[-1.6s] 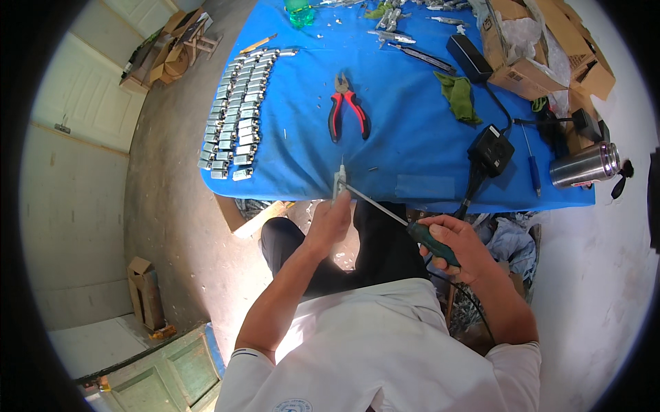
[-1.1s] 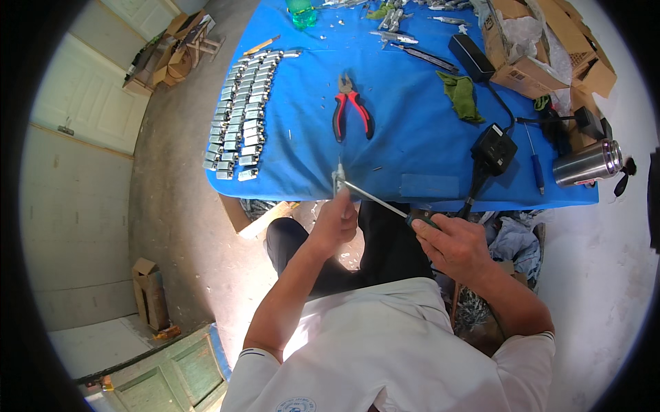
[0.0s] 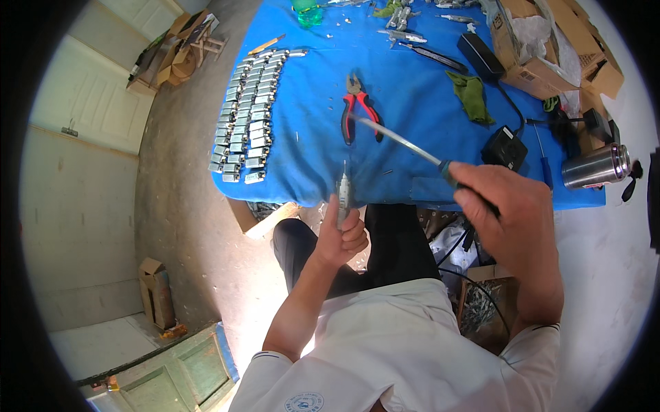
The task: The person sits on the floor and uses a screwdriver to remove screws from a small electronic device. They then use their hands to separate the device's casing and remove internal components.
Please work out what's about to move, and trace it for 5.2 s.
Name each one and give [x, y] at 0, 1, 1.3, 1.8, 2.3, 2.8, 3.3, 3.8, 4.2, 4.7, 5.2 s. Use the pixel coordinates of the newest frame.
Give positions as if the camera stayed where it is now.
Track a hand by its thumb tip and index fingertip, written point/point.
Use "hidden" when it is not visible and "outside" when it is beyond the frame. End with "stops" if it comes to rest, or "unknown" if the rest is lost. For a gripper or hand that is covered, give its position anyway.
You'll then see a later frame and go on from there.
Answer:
green-handled screwdriver: [441, 166] [425, 218] [432, 214] [425, 210] [412, 219] [411, 195] [414, 178] [357, 158] [304, 142] [292, 147] [300, 137]
small silver metal device: [343, 200] [353, 192] [354, 192] [350, 188] [351, 188] [353, 186] [358, 185] stops
left hand: [332, 194]/[341, 228] [353, 196]/[358, 228] [355, 196]/[357, 231] [352, 192]/[357, 225] [357, 194]/[359, 225] [357, 191]/[353, 224] [365, 189]/[358, 219] [365, 185]/[361, 218] [363, 183]/[365, 218] [366, 186]/[370, 220] [363, 189]/[366, 221]
right hand: [459, 203]/[456, 178] [453, 237]/[447, 212] [458, 233]/[449, 207] [447, 219]/[435, 206] [432, 236]/[421, 217] [438, 207]/[426, 191] [438, 179]/[441, 170] [323, 169]/[334, 166] [256, 112]/[252, 113] [236, 136]/[234, 131] [220, 102]/[243, 94]

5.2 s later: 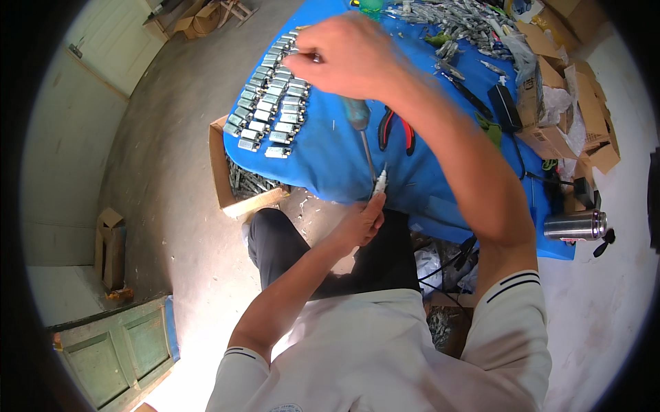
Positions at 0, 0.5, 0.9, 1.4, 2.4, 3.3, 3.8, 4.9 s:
green-handled screwdriver: [361, 126] [453, 154] [451, 205] [445, 224] [420, 231] [423, 167] [416, 165] [449, 138]
small silver metal device: [379, 187] [374, 194] [372, 193] [374, 192] [364, 189] [382, 176] [349, 190] [381, 257]
left hand: [379, 194]/[373, 225] [376, 196]/[369, 227] [373, 197]/[368, 228] [380, 198]/[367, 229] [375, 198]/[365, 227] [392, 182]/[380, 210] [353, 193]/[346, 223] [372, 239]/[378, 277]
right hand: [293, 60]/[318, 62] [505, 84]/[501, 105] [471, 210]/[479, 190] [460, 244]/[458, 223] [435, 240]/[429, 227] [437, 165]/[435, 158] [446, 149]/[440, 137] [401, 230]/[388, 232]

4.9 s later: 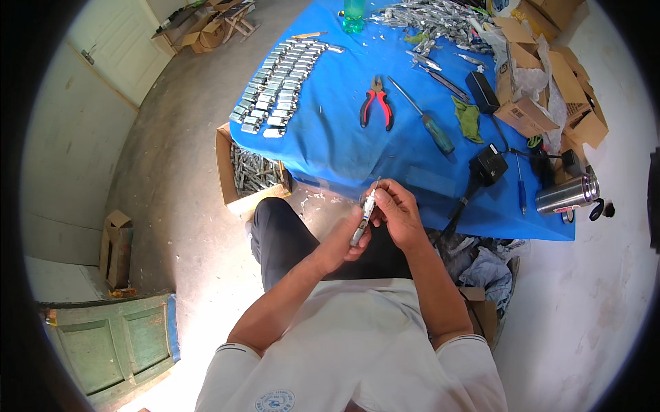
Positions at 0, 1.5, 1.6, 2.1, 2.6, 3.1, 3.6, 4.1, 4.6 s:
small silver metal device: [364, 218] [364, 210] [365, 212] [361, 209] [364, 210] [360, 208] [372, 207] [360, 201] [358, 199]
left hand: [354, 200]/[363, 240] [352, 195]/[362, 234] [353, 195]/[365, 233] [350, 195]/[354, 234] [355, 196]/[360, 234] [349, 195]/[355, 231] [338, 195]/[370, 231] [351, 196]/[362, 228] [346, 194]/[354, 226]
right hand: [380, 190]/[370, 195] [382, 192]/[371, 189] [384, 186]/[372, 186] [383, 186]/[372, 183] [376, 188]/[370, 186] [369, 199]/[359, 198] [375, 196]/[371, 195] [356, 223]/[363, 209] [365, 226]/[371, 218]

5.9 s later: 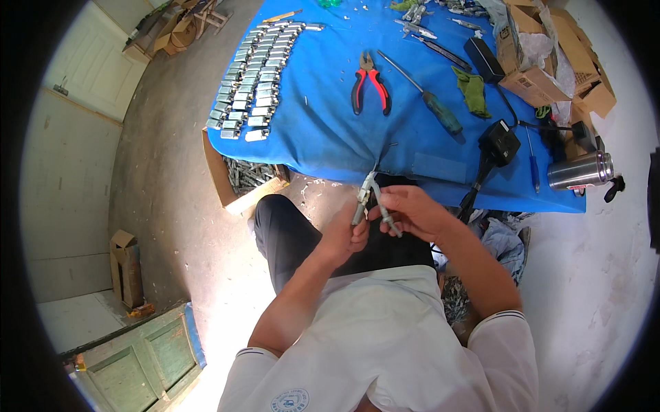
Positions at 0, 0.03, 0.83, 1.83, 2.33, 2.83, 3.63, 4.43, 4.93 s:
small silver metal device: [362, 202] [363, 203] [363, 205] [365, 210] [370, 210] [357, 211] [353, 210] stops
forked metal lever piece: [385, 211] [383, 214] [381, 194] [393, 212] [394, 209] [385, 212] [379, 213] [389, 207] [430, 216]
left hand: [350, 195]/[352, 231] [351, 195]/[353, 232] [353, 197]/[352, 232] [354, 199]/[353, 232] [361, 194]/[359, 230] [347, 196]/[347, 232] [337, 196]/[345, 233] stops
right hand: [386, 201]/[375, 202] [382, 202]/[371, 203] [381, 205]/[375, 190] [395, 225]/[384, 198] [395, 219]/[389, 192] [380, 226]/[389, 210] [382, 225]/[395, 216] [395, 213]/[397, 208] [425, 227]/[433, 213]

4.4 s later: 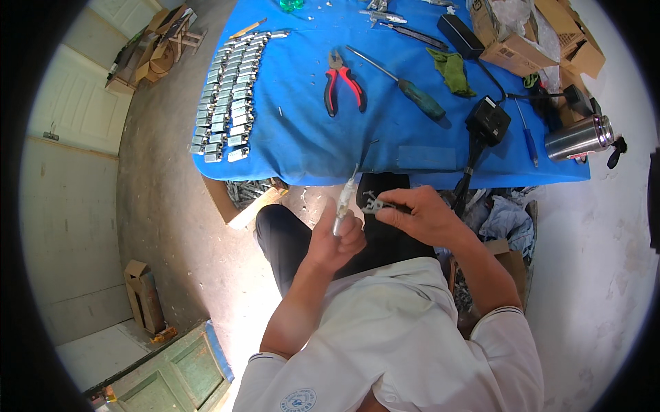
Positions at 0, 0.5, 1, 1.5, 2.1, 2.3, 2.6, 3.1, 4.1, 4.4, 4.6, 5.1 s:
small silver metal device: [341, 211] [340, 212] [358, 215] [370, 214] [365, 235] [358, 239] [364, 250] [349, 267] [358, 273] [364, 277] [363, 279] [351, 270]
forked metal lever piece: [378, 206] [424, 209] [454, 287] hidden hidden hidden hidden hidden hidden hidden hidden hidden
white plastic insert with pin: hidden hidden hidden hidden [371, 217] [368, 218] [372, 236] [357, 256] [373, 264] [377, 270] [374, 275] [364, 266]
left hand: [328, 197]/[339, 233] [327, 201]/[336, 235] [351, 203]/[352, 236] [359, 201]/[363, 236] [352, 215]/[363, 253] [344, 219]/[359, 255] [353, 232]/[365, 261] [335, 254]/[347, 277] [341, 261]/[351, 284] [348, 265]/[356, 284] [347, 268]/[356, 285] [325, 257]/[344, 274]
right hand: [384, 212]/[387, 205] [419, 221]/[427, 205] [450, 293]/[462, 281] [458, 293]/[453, 296] [374, 206]/[372, 215] [375, 204]/[367, 215] [370, 220]/[370, 228] [356, 249]/[355, 255] [381, 261]/[373, 252] [382, 279]/[382, 266] [376, 285]/[378, 272] [363, 275]/[368, 263]

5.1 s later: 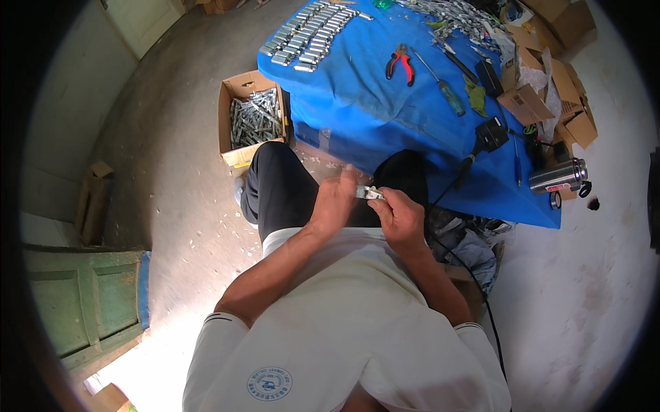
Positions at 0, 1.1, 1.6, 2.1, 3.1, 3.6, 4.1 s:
small silver metal device: [363, 193] [373, 175] [378, 168] [371, 177] [366, 194] [376, 201] [378, 210]
white plastic insert with pin: [375, 194] [385, 178] [389, 171] [412, 178] hidden hidden hidden
left hand: [351, 165]/[352, 198] [360, 151]/[361, 179] [362, 145]/[367, 175] [366, 168]/[366, 184] [364, 173]/[360, 200] [373, 180]/[375, 197] [375, 192]/[371, 211]
right hand: [371, 202]/[379, 193] [383, 185]/[383, 179] [388, 179]/[384, 176] [426, 173]/[400, 176] [428, 254]/[431, 244] [447, 291]/[448, 295] [405, 234]/[405, 225]

